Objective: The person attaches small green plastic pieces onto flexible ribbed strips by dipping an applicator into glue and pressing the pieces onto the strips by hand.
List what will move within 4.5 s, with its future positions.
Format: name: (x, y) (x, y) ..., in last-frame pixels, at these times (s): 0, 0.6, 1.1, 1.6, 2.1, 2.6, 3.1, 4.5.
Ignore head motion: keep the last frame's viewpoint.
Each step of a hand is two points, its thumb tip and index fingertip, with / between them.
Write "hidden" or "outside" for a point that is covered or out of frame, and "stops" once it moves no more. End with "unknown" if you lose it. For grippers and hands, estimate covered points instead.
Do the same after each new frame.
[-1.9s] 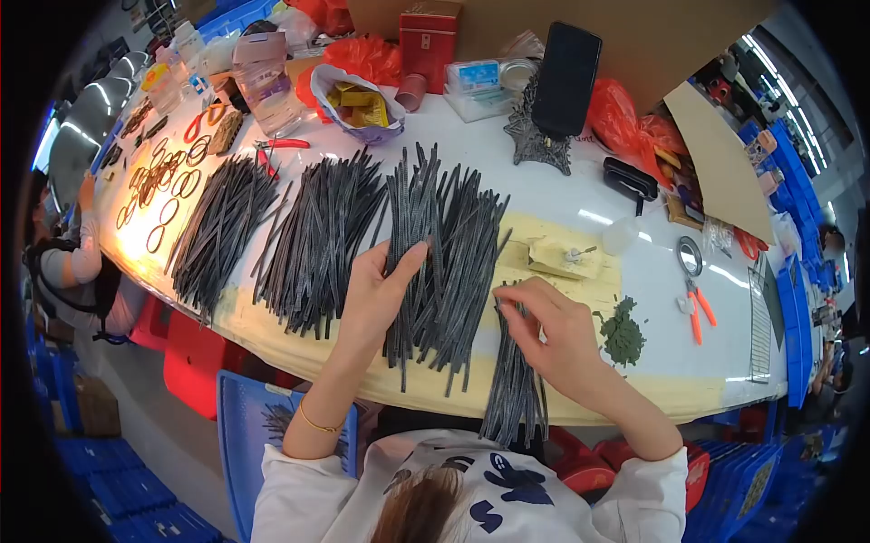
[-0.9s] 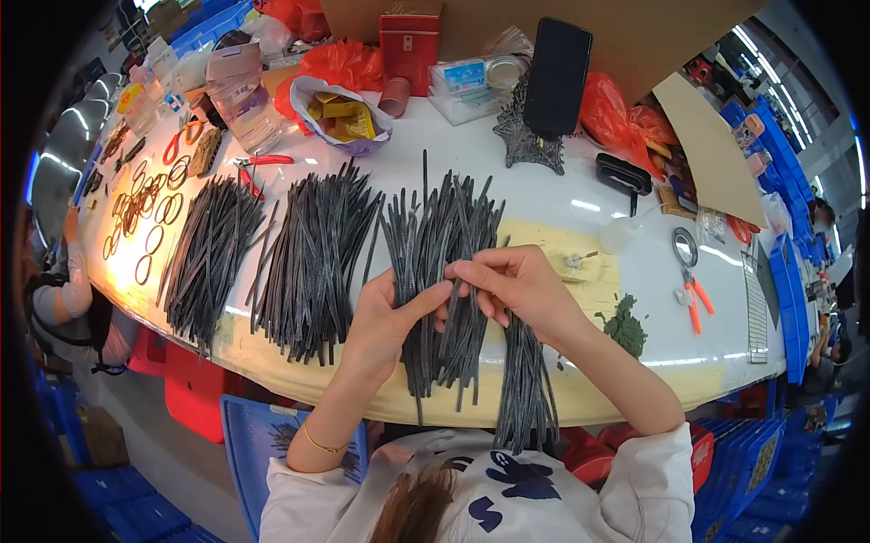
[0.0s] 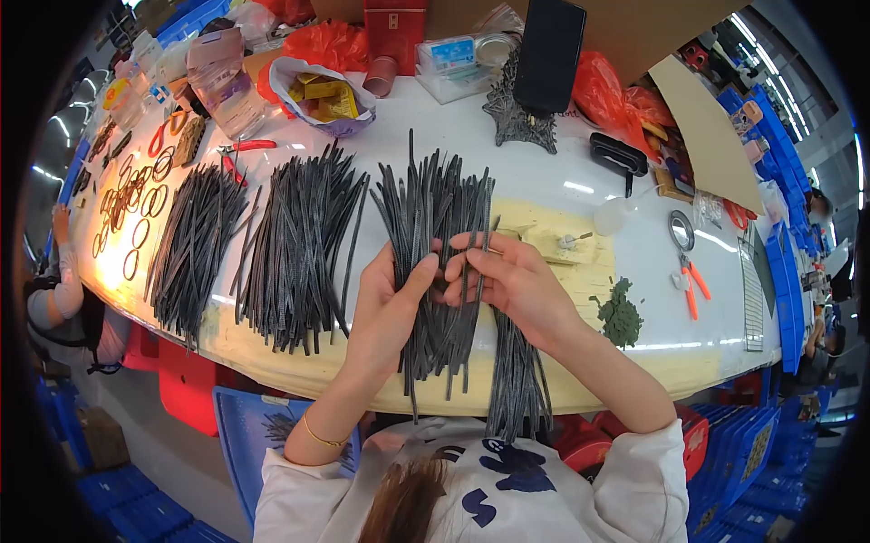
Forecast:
black ribbed strip: (483, 271) (506, 309) (577, 327) (546, 317) (542, 320) (532, 312) stops
black ribbed strip: (466, 271) (491, 303) (488, 306) (541, 309) (536, 305) (527, 301) stops
left hand: (438, 254)/(444, 240) (509, 297)/(523, 292) (496, 324)/(514, 317) (551, 323)/(556, 301) (552, 318)/(556, 319) (542, 311)/(539, 303) stops
right hand: (469, 253)/(449, 248) (495, 321)/(468, 325) (572, 327)/(555, 340) (565, 335)/(558, 327) (578, 321)/(579, 316) (563, 343)/(567, 338) (564, 338)/(567, 334) (601, 339)/(601, 330)

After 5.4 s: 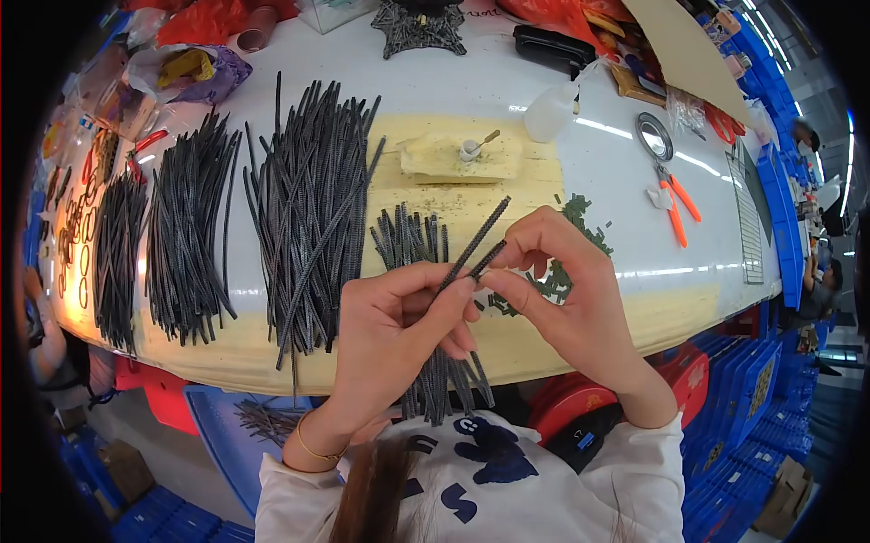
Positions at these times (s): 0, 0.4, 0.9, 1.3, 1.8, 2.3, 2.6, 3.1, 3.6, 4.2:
glue applicator needle: (488, 138) (488, 138) (488, 138) (488, 138) (488, 138) (488, 138) (488, 138) (487, 139) (500, 191) (520, 152)
black ribbed strip: (466, 282) (461, 277) (459, 275) (460, 272) (458, 275) (462, 293) (459, 285) (454, 276) (439, 259) (436, 259)
black ribbed strip: (446, 281) (441, 278) (439, 279) (442, 276) (438, 274) (435, 266) (435, 258) (423, 236) (406, 228) (399, 222)
small green plastic piece: (480, 277) (483, 271) (468, 270) (466, 268) (468, 272) (468, 272) (462, 265) (452, 243) (434, 228) (430, 229)
left hand: (468, 294)/(478, 286) (465, 293)/(473, 278) (459, 298)/(469, 276) (459, 297)/(470, 277) (455, 291)/(463, 277) (449, 283)/(457, 277) (445, 277)/(454, 271) (438, 249)/(448, 248) (421, 240)/(430, 237) (419, 234)/(432, 233)
right hand: (502, 285)/(503, 276) (493, 280)/(499, 270) (482, 275)/(486, 268) (478, 275)/(483, 268) (480, 282)/(486, 271) (485, 283)/(483, 271) (483, 273)/(475, 262) (499, 144)/(503, 142) (506, 185)/(501, 169) (531, 149)/(521, 133)

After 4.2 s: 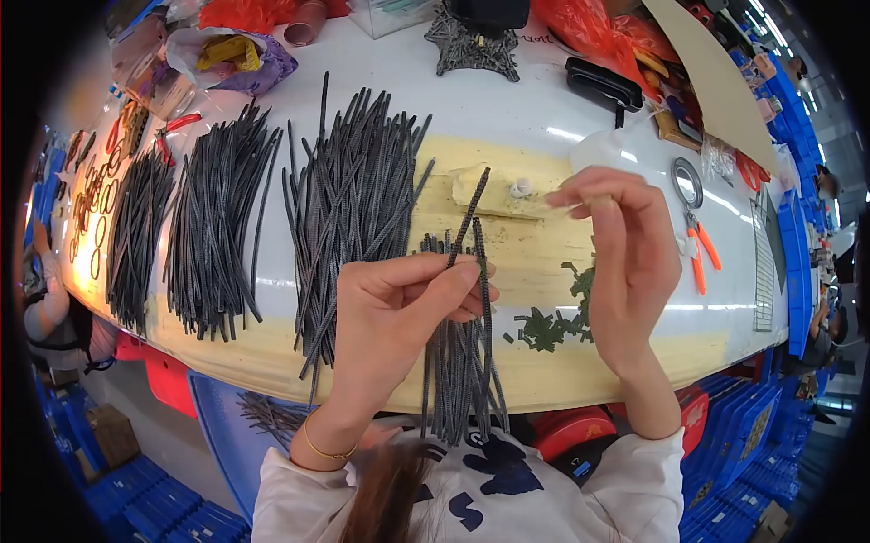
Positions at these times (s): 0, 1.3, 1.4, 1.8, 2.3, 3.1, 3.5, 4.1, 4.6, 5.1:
glue applicator needle: (578, 205) (542, 189) stops
black ribbed strip: (453, 258) (401, 275) (440, 294) (474, 326) (464, 327) (482, 311) (501, 335) (518, 338) (507, 328) (511, 331)
left hand: (473, 273)/(484, 273) (424, 302)/(437, 287) (444, 313)/(453, 296) (465, 311)/(481, 302) (465, 314)/(487, 311) (486, 329)/(491, 316) (505, 355)/(508, 342) (520, 357)/(523, 346) (511, 351)/(516, 329) (509, 356)/(521, 337)
right hand: (591, 206)/(582, 188) (480, 346)/(482, 345) (488, 323)/(490, 323) (531, 318)/(531, 311) (539, 323)/(540, 314) (549, 331)/(551, 324) (548, 351)/(545, 349) (549, 354)/(552, 342) (533, 336)/(538, 330) (530, 335)/(537, 324)

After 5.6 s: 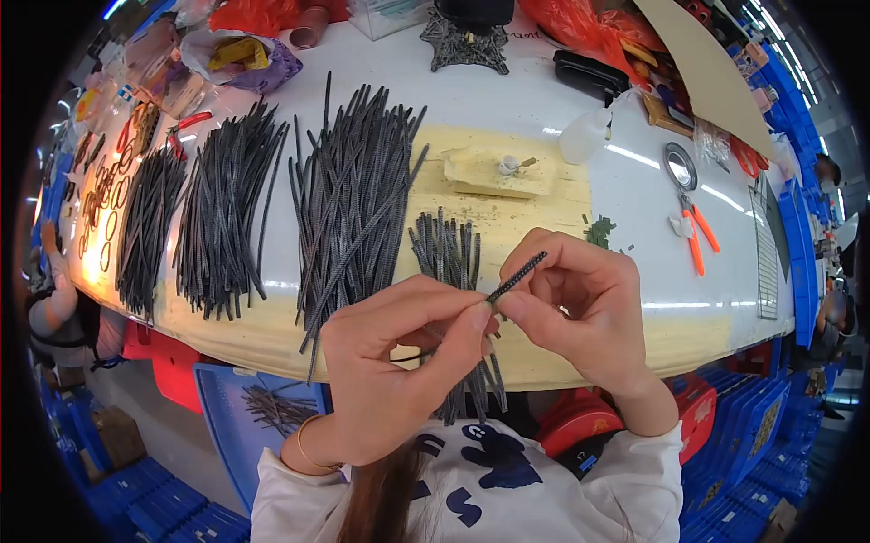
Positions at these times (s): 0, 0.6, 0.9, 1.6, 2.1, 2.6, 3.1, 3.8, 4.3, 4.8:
glue applicator needle: (526, 163) (526, 163) (526, 163) (552, 159) (522, 202) (543, 149) (525, 215) (527, 161) stops
black ribbed strip: (487, 300) (490, 314) (489, 290) (472, 254) (471, 251) (467, 248) (468, 247) hidden hidden hidden
black ribbed strip: hidden hidden hidden hidden hidden hidden hidden hidden (391, 258) (454, 277)
small green plastic piece: (492, 299) (496, 291) (492, 270) (472, 237) (470, 232) (465, 229) (466, 229) hidden hidden hidden
small green plastic piece: hidden hidden hidden hidden hidden hidden hidden hidden (501, 323) (491, 309)
left hand: (479, 333)/(492, 319) (484, 306)/(487, 310) (480, 281)/(482, 283) (462, 251)/(469, 249) (460, 250)/(468, 242) (455, 244)/(463, 239) (452, 241)/(463, 240) (384, 243)/(386, 229) (383, 250)/(380, 225) (453, 291)/(457, 268)
right hand: (507, 313)/(512, 300) (511, 305)/(512, 294) (517, 230)/(522, 226) (566, 156)/(560, 152) (549, 191)/(532, 185) (547, 156)/(544, 147) (544, 202)/(536, 192) (546, 169)/(555, 131) (523, 318)/(519, 315) (510, 319)/(511, 314)

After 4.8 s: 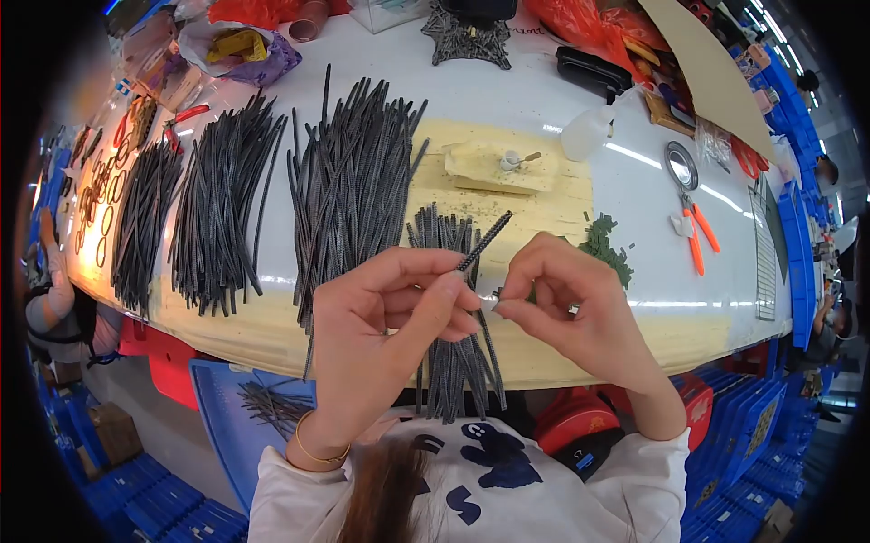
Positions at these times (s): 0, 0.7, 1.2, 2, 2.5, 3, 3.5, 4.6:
glue applicator needle: (529, 157) (529, 157) (529, 157) (529, 157) (528, 154) (531, 189) (557, 163) (528, 159)
black ribbed strip: (455, 274) (468, 274) (488, 285) (500, 321) (487, 260) (482, 249) (475, 248) (501, 276)
small green plastic piece: (492, 307) (478, 275) (497, 284) (505, 310) (483, 229) (478, 221) (470, 221) (500, 257)
left hand: (455, 289)/(458, 265) (465, 295)/(469, 274) (482, 304)/(488, 293) (479, 325)/(493, 318) (472, 239)/(479, 233) (465, 239)/(473, 229) (461, 234)/(465, 224) (482, 278)/(493, 261)
right hand: (511, 317)/(512, 312) (496, 277)/(502, 262) (508, 292)/(509, 277) (526, 278)/(525, 274) (544, 156)/(545, 154) (554, 180)/(539, 172) (557, 166)/(552, 156) (521, 282)/(523, 265)

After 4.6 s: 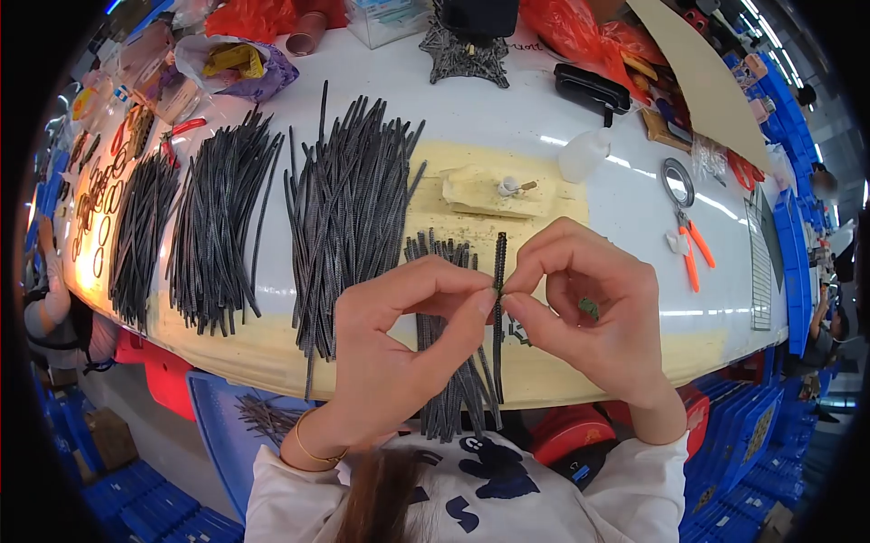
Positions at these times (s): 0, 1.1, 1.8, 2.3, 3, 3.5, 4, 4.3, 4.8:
black ribbed strip: (498, 310) (500, 365) hidden hidden hidden hidden hidden hidden hidden
black ribbed strip: hidden hidden hidden (392, 288) (415, 314) (428, 310) (487, 354) (471, 333) (476, 333)
small green plastic piece: (498, 291) (502, 354) hidden hidden hidden hidden hidden hidden hidden
small green plastic piece: hidden hidden hidden hidden hidden (496, 336) (489, 313) (492, 325) (486, 324)
left hand: (479, 311)/(491, 295) (480, 374)/(481, 375) (378, 297)/(378, 294) (376, 349)/(367, 346) (427, 304)/(434, 285) (430, 311)/(440, 290) (486, 365)/(511, 361) (467, 350)/(490, 323) (474, 355)/(491, 323)
right hand: (517, 315)/(520, 300) (526, 371)/(528, 359) (492, 319)/(483, 317) (477, 290)/(472, 282) (502, 334)/(501, 331) (517, 339)/(516, 335) (510, 324)/(513, 307) (506, 328)/(509, 322) (502, 331)/(506, 321)

